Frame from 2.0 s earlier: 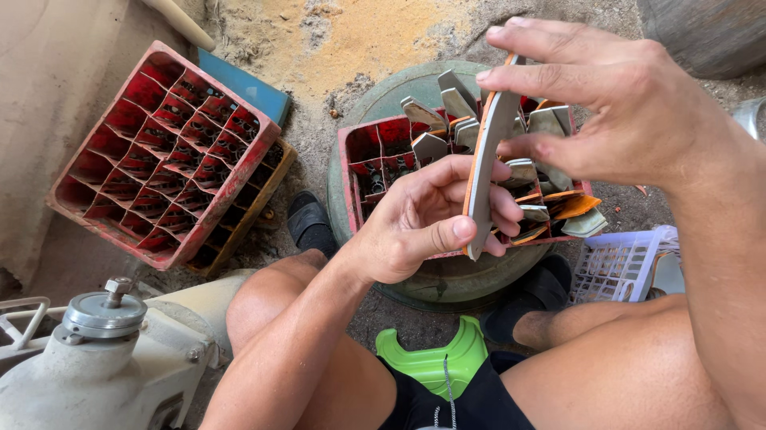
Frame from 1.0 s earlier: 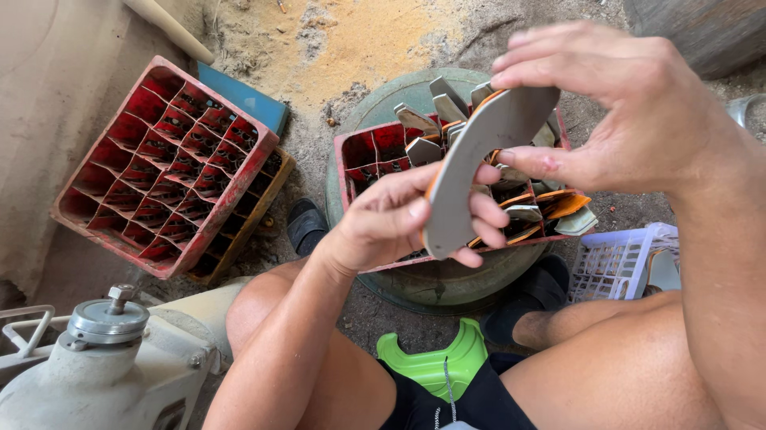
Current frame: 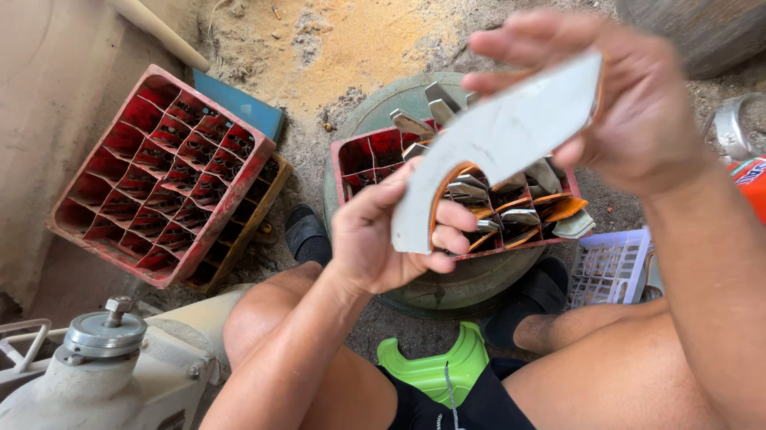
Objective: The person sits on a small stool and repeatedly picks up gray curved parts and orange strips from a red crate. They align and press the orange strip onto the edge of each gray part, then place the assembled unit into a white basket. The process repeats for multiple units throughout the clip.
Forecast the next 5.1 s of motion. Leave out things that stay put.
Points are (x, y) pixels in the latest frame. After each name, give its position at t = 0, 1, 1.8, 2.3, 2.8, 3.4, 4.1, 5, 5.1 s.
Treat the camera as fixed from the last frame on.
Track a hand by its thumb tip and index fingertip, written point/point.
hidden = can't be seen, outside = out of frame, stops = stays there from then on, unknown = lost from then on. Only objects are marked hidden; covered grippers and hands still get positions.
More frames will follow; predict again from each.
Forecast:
curved gray piece with orange layer: (481, 137) (419, 134) (303, 120) (259, 107) (362, 130) (405, 136) (405, 138) (414, 136) (417, 135)
curved gray piece: (415, 153) hidden (408, 164) (364, 124) (409, 112) (407, 131) (410, 136) (418, 134) (421, 132)
left hand: (397, 172)/(456, 168) (376, 131)/(412, 169) (298, 133)/(324, 105) (271, 122)/(288, 93) (365, 143)/(383, 135) (409, 155)/(417, 141) (410, 158)/(417, 141) (417, 170)/(422, 148) (421, 174)/(430, 159)
right hand: (546, 153)/(511, 36) (491, 7)/(440, 90) (412, 146)/(410, 144) (365, 104)/(355, 104) (416, 85)/(402, 26) (407, 111)/(396, 60) (402, 104)/(394, 60) (418, 105)/(405, 73) (417, 102)/(408, 65)

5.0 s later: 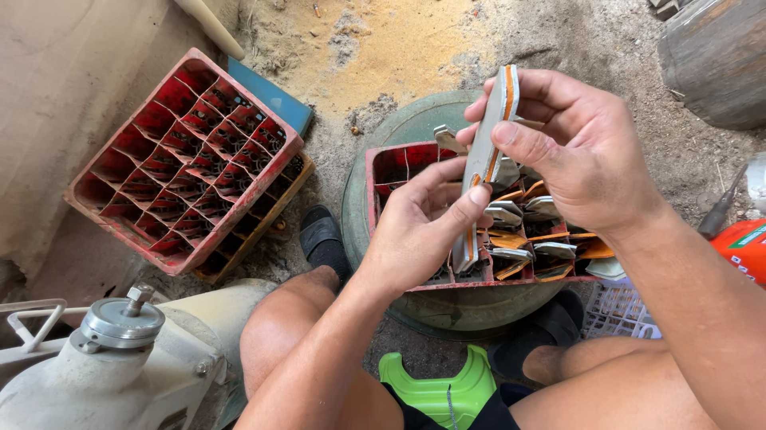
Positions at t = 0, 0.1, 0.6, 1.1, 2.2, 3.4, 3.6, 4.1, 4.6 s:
curved gray piece with orange layer: (485, 161) (488, 160) (493, 166) (498, 166) (521, 172) (746, 388) (728, 390) (717, 382) (712, 377)
curved gray piece: (496, 161) (499, 160) (501, 166) (505, 166) (530, 173) hidden hidden hidden hidden
left hand: (481, 195)/(483, 171) (484, 200)/(489, 183) (488, 198)/(502, 204) (493, 196)/(508, 195) (491, 173)/(508, 225) (500, 276)/(485, 268) (466, 262)/(451, 256) (439, 250)/(425, 248) (460, 255)/(437, 254)
right hand: (504, 133)/(490, 97) (505, 131)/(495, 89) (483, 185)/(492, 66) (490, 179)/(496, 70) (598, 23)/(538, 133) (743, 405)/outside (720, 401)/(750, 400) (711, 391)/(739, 384) (708, 388)/(732, 384)

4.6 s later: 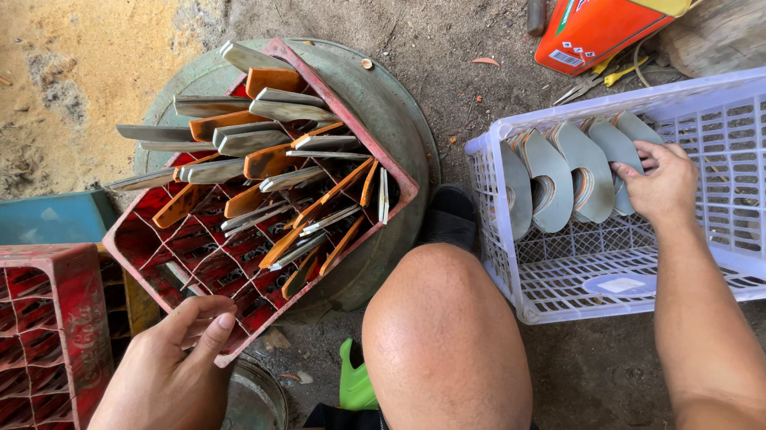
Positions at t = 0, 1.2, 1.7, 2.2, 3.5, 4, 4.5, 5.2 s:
curved gray piece with orange layer: (616, 155) (615, 151) (616, 137) hidden hidden hidden hidden hidden
curved gray piece with orange layer: (153, 186) (153, 186) (153, 186) (153, 186) (164, 224) (81, 209) (1, 295) (8, 292)
left hand: (232, 309)/(229, 311) (254, 316)/(246, 301) (234, 333)/(231, 312) (146, 360)/(136, 347) (107, 352)/(103, 348) (96, 356)/(110, 345) outside/(32, 372) outside
right hand: (617, 169)/(635, 148) (615, 170)/(636, 147) (618, 146)/(644, 113) (254, 230)/(221, 207) (165, 247)/(139, 246) (50, 251)/(65, 237) outside outside

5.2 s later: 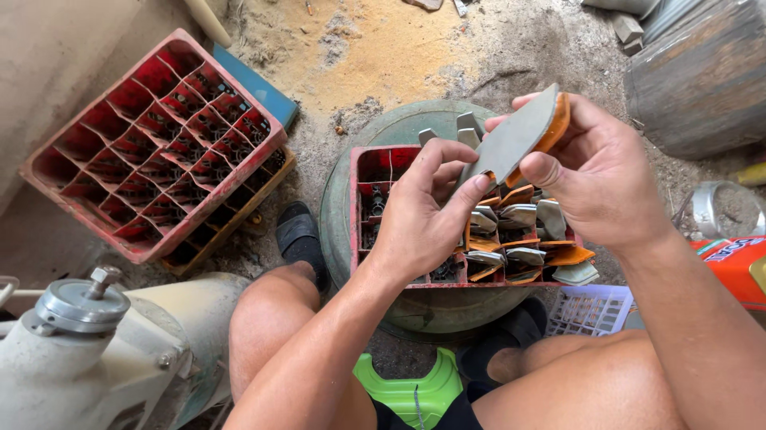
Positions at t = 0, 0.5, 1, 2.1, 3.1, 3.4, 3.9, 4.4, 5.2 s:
curved gray piece with orange layer: (515, 149) (513, 154) (516, 174) (512, 182) (529, 200) (525, 177) (530, 170) (545, 192) (366, 116)
left hand: (485, 179)/(476, 160) (498, 186)/(491, 169) (505, 210)/(505, 195) (499, 212)/(496, 223) (522, 222)/(515, 244) (516, 214)/(507, 216) (515, 211)/(507, 205) (507, 190)/(512, 246) (359, 135)/(375, 128)
right hand: (529, 164)/(521, 102) (531, 154)/(526, 87) (506, 181)/(534, 80) (541, 138)/(515, 109) (519, 201)/(535, 113) (544, 158)/(528, 106) (548, 161)/(534, 116) (624, 66)/(581, 164) (437, 153)/(442, 149)

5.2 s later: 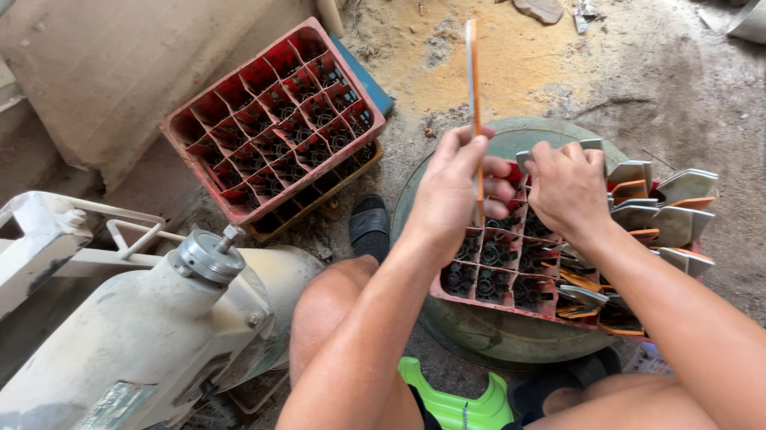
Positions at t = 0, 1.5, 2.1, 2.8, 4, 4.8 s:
curved gray piece with orange layer: (475, 119) (582, 182) (587, 189) (566, 197) (637, 201) (657, 205)
curved gray piece: (527, 161) (626, 167) (614, 185) (585, 199) (666, 209) (698, 215)
left hand: (477, 139)/(490, 134) (571, 209)/(568, 183) (576, 215)/(573, 189) (567, 215)/(568, 201) (607, 247)/(606, 241) (585, 202)/(608, 229)
right hand: (532, 168)/(538, 165) (626, 168)/(627, 122) (625, 176)/(628, 125) (587, 176)/(593, 136) (687, 184)/(652, 132) (707, 187)/(663, 155)

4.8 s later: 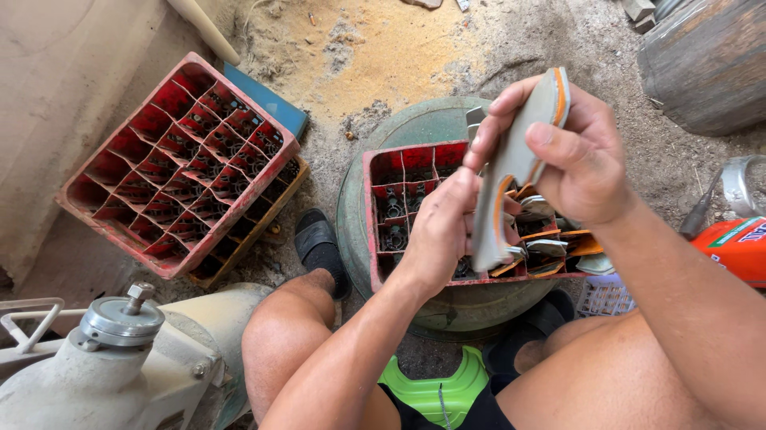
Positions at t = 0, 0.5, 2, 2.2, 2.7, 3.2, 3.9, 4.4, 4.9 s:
curved gray piece with orange layer: (515, 161) (509, 180) outside outside (740, 392) (738, 385) (728, 379) hidden hidden
curved gray piece: (533, 164) (517, 181) hidden hidden hidden hidden hidden hidden hidden
left hand: (462, 173)/(497, 191) (480, 185)/(497, 235) (504, 239)/(501, 249) (489, 237)/(485, 247) (474, 244)/(464, 250) (480, 258)/(462, 261) (512, 270)/(488, 264) (482, 265)/(460, 255) (444, 271)/(447, 273)
right hand: (527, 137)/(498, 116) (560, 54)/(522, 143) outside (762, 401)/outside (719, 393)/(744, 384) (725, 390)/(750, 380) (714, 382)/(744, 373) unknown

